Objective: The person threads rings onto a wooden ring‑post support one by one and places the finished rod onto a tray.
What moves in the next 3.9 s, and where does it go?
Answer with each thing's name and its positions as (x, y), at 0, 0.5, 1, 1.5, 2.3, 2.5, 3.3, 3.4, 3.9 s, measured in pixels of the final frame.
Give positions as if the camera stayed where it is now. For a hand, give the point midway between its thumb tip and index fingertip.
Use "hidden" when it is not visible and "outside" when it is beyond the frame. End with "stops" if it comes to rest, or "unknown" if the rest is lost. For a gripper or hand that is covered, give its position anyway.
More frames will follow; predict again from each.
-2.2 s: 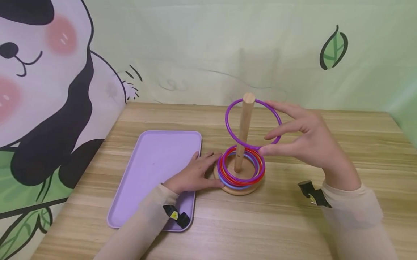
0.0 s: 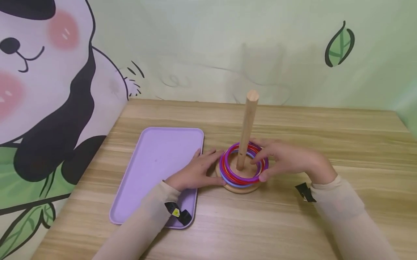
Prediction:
purple plastic ring: (246, 161) (247, 162) (247, 163) (247, 163) (247, 163) (248, 163) (253, 154) (254, 154) hidden
wooden ring post with stacked rings: (242, 152) (242, 152) (242, 152) (242, 152) (242, 154) (243, 153) (249, 144) (250, 143) hidden
lavender plastic tray: (160, 174) (160, 174) (160, 174) (160, 174) (161, 175) (164, 173) (180, 169) (183, 169) hidden
left hand: (222, 164) (222, 164) (215, 162) (161, 141) (136, 161) (139, 159) (154, 155) (157, 155) unknown
right hand: (249, 171) (246, 163) (238, 135) (236, 133) (235, 134) (236, 132) (242, 121) (243, 120) unknown

